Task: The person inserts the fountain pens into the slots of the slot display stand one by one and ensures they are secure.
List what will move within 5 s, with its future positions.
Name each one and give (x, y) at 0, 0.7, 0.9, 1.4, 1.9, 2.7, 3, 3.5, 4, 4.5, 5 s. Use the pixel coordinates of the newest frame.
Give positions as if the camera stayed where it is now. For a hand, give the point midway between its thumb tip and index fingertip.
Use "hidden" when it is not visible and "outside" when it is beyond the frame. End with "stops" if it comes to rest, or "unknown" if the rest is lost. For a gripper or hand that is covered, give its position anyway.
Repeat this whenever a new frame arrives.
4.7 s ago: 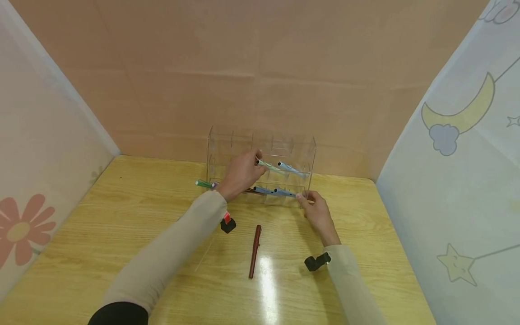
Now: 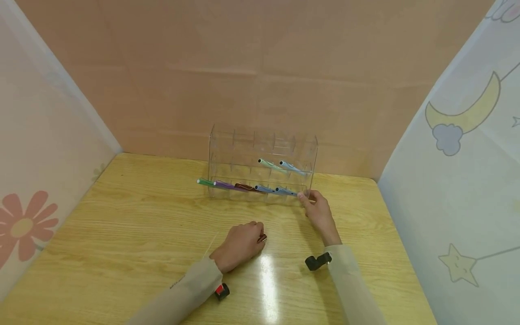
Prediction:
dark red fountain pen: (249, 247) (259, 237) (259, 228) (245, 187) (233, 164) (239, 151) (242, 156) (249, 161) (253, 163) stops
left hand: (266, 244) (267, 231) (263, 222) (242, 183) (230, 159) (237, 148) (242, 155) (245, 160) (250, 163) (252, 165) (244, 159)

